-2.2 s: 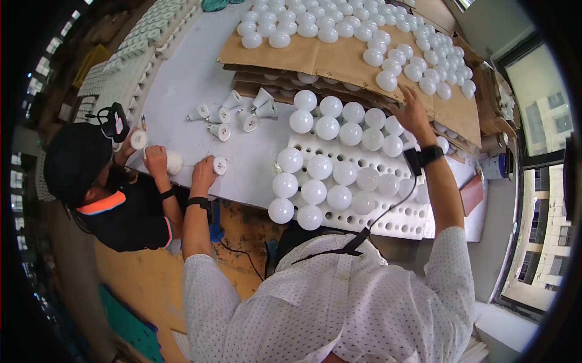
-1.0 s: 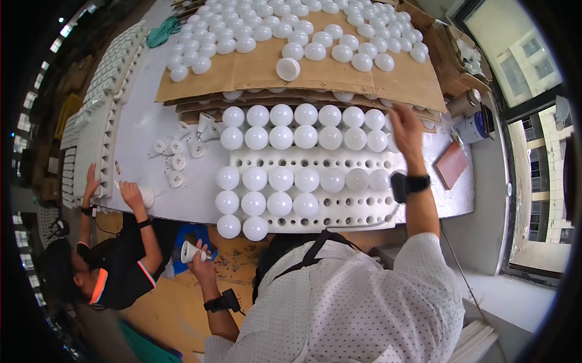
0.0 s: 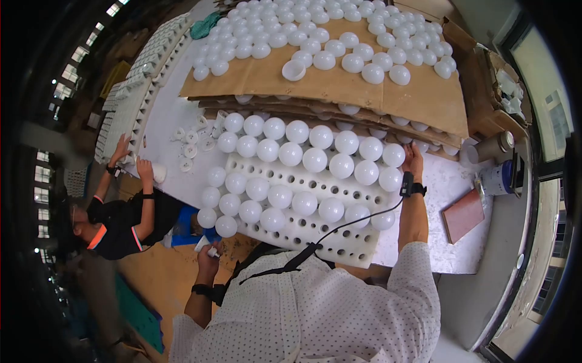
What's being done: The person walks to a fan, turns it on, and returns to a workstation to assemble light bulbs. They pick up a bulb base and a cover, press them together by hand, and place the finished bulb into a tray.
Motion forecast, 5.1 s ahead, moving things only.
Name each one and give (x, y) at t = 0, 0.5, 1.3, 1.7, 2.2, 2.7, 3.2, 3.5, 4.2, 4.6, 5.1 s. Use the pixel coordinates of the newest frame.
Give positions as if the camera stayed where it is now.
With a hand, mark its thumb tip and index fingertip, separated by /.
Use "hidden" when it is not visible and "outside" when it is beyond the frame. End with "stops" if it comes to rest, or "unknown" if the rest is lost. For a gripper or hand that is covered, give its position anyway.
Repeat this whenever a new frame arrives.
white LED bulb base: (204, 245) (207, 248) (183, 252) (215, 230) (228, 242) (223, 244) (224, 247) (224, 253) hidden hidden hidden
white dome bulb cover: (294, 70) (294, 70) (288, 70) (249, 229) (236, 250) (228, 249) (230, 251) (230, 264) (289, 229) (290, 223) (290, 223)
white LED bulb base: (185, 165) (185, 165) (185, 165) (185, 165) (185, 165) (185, 165) (185, 165) (185, 165) (185, 165) (185, 165) (187, 179)
left hand: (208, 243)/(213, 240) (213, 249)/(217, 245) (192, 258)/(187, 242) (216, 249)/(222, 227) (223, 258)/(234, 240) (219, 261)/(227, 243) (224, 263)/(232, 245) (227, 269)/(234, 250) (177, 177)/(177, 173) (178, 167)/(182, 155) (191, 187)/(184, 178)
right hand: (413, 142)/(408, 139) (436, 144)/(431, 134) (288, 78)/(301, 54) (252, 247)/(255, 208) (236, 267)/(238, 226) (231, 265)/(226, 227) (230, 265)/(221, 232) (228, 263)/(217, 250) (295, 237)/(289, 217) (284, 244)/(279, 213) (350, 90)/(363, 75)

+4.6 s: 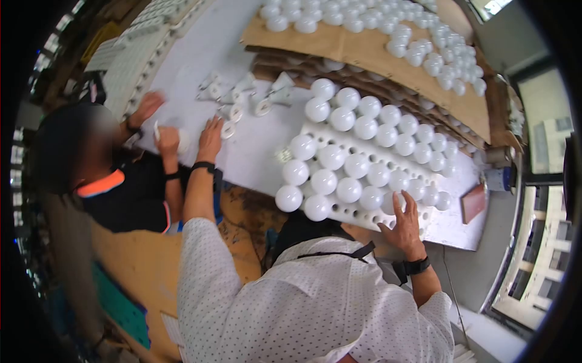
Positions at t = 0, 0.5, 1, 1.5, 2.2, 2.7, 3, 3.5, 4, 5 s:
white LED bulb base: (226, 130) (233, 149) (230, 190) (324, 197) (292, 213) (381, 215) (389, 224) (378, 229) (377, 234) (396, 224)
white dome bulb cover: (445, 82) (445, 82) (446, 84) (470, 211) (450, 222) (435, 229) (412, 225) (398, 229) (389, 233) (405, 226)
left hand: (214, 134)/(220, 119) (235, 159)/(227, 147) (237, 199)/(231, 182) (321, 217)/(327, 189) (293, 228)/(296, 206) (376, 235)/(379, 211) (385, 242)/(384, 221) (376, 246)/(373, 228) (373, 251)/(369, 233) (396, 234)/(385, 221)
right hand: (386, 222)/(396, 192) (444, 97)/(450, 88) (441, 84)/(455, 79) (481, 219)/(469, 191) (396, 251)/(395, 234) (431, 242)/(434, 215) (402, 243)/(410, 205) (389, 248)/(394, 210) (378, 249)/(386, 214) (398, 237)/(411, 218)

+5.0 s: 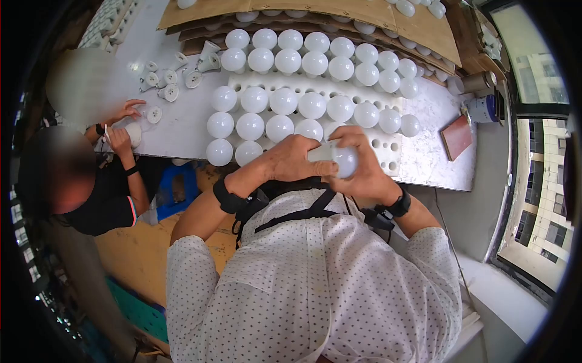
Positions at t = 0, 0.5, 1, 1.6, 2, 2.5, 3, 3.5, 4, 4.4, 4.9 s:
white dome bulb cover: (345, 161) (364, 141) stops
white LED bulb base: (154, 115) (154, 115) (161, 115) (167, 115) (154, 119) (279, 144) (278, 155) (271, 162) (311, 150) hidden hidden
white dome bulb cover: outside outside outside outside (356, 76) (319, 134) (307, 150) (299, 160) (344, 154) (387, 144) (388, 143)
left hand: (329, 171)/(319, 159) (171, 110)/(173, 106) (149, 132)/(146, 119) (168, 123)/(162, 115) (166, 126)/(167, 113) (284, 171)/(288, 142) (284, 178)/(282, 158) (284, 183)/(285, 158) (311, 164)/(305, 147) (257, 109)/(260, 104) (195, 120)/(198, 117)
right hand: (334, 176)/(339, 147) (359, 153)/(361, 129) outside outside (347, 91)/(354, 57) (311, 167)/(305, 112) (301, 179)/(288, 127) (284, 177)/(272, 138) (325, 167)/(337, 135) (380, 149)/(390, 130) (374, 15)/outside

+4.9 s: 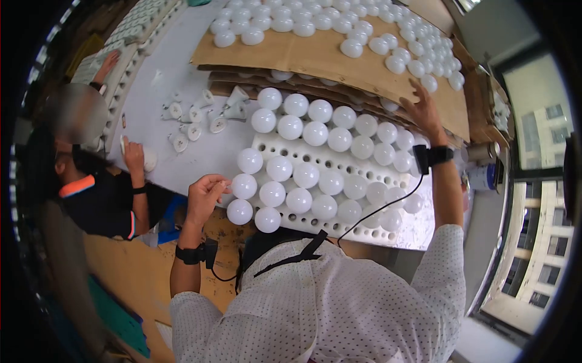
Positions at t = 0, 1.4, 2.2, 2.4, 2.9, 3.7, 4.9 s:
white LED bulb base: (179, 142) (188, 189) (308, 247) (308, 250) (305, 259) (418, 232) hidden
white dome bulb cover: (396, 64) (369, 211) (336, 239) (332, 240) (326, 252) (430, 241) (407, 222)
left hand: (223, 181)/(226, 178) (200, 199)/(203, 173) (310, 260)/(313, 233) (310, 261)/(310, 237) (314, 266)/(316, 241) (315, 231)/(320, 208) (181, 191)/(180, 190)
right hand: (402, 101)/(411, 83) (355, 233)/(368, 187) (324, 261)/(325, 220) (320, 260)/(320, 221) (312, 262)/(311, 236) (414, 239)/(437, 228) (409, 75)/(414, 63)

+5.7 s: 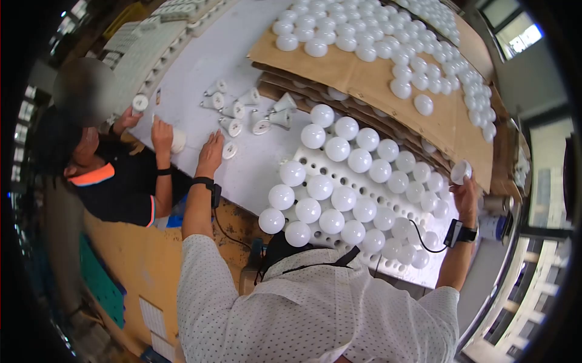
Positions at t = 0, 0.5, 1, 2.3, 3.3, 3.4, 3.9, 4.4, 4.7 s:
white LED bulb base: (228, 151) (222, 155) (348, 260) (351, 273) hidden hidden hidden hidden hidden
white dome bulb cover: (461, 172) (433, 227) (452, 239) (363, 264) (339, 249) (324, 248) (318, 242) stops
white LED bulb base: hidden (237, 137) (237, 137) (237, 137) (237, 137) (237, 137) (237, 137) (220, 155) (208, 168)
left hand: (215, 147)/(221, 136) (231, 165)/(226, 150) (345, 278)/(353, 253) (340, 284)/(346, 263) (287, 191)/(283, 177) (254, 168)/(249, 159) (204, 145)/(207, 125) (218, 166)/(215, 152) (215, 174)/(209, 165)
right hand: (464, 176)/(464, 161) (432, 253)/(440, 216) (431, 254)/(471, 241) (355, 286)/(364, 254) (339, 265)/(334, 247) (328, 263)/(314, 251) (316, 263)/(303, 246) (418, 114)/(431, 99) (418, 112)/(435, 102)

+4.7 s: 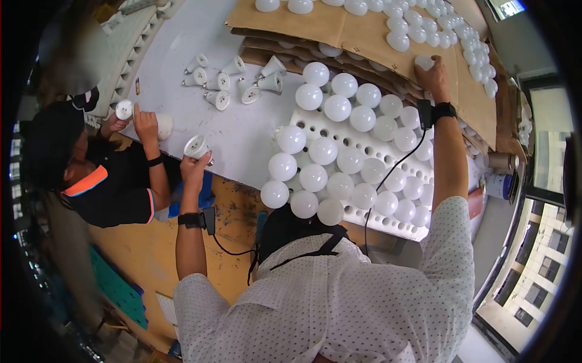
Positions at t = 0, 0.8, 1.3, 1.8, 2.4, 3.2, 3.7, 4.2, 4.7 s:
white LED bulb base: (197, 148) (376, 230) (373, 239) (367, 241) (378, 259) (364, 255) (390, 223) hidden hidden
white dome bulb cover: (425, 64) (402, 229) (392, 234) (379, 237) (392, 252) (380, 247) (411, 224) (354, 215) (354, 220)
left hand: (207, 153)/(200, 144) (368, 248)/(367, 220) (367, 251)/(367, 228) (361, 254)/(355, 230) (365, 265)/(367, 239) (374, 242)/(365, 237) (381, 202)/(367, 195) (217, 107)/(215, 102) (190, 119)/(192, 104)
right hand: (418, 65)/(435, 55) (386, 246)/(405, 204) (376, 251)/(389, 212) (364, 249)/(376, 216) (365, 258)/(400, 241) (361, 252)/(375, 228) (390, 230)/(406, 211) (353, 231)/(345, 221) (403, 104)/(410, 83)

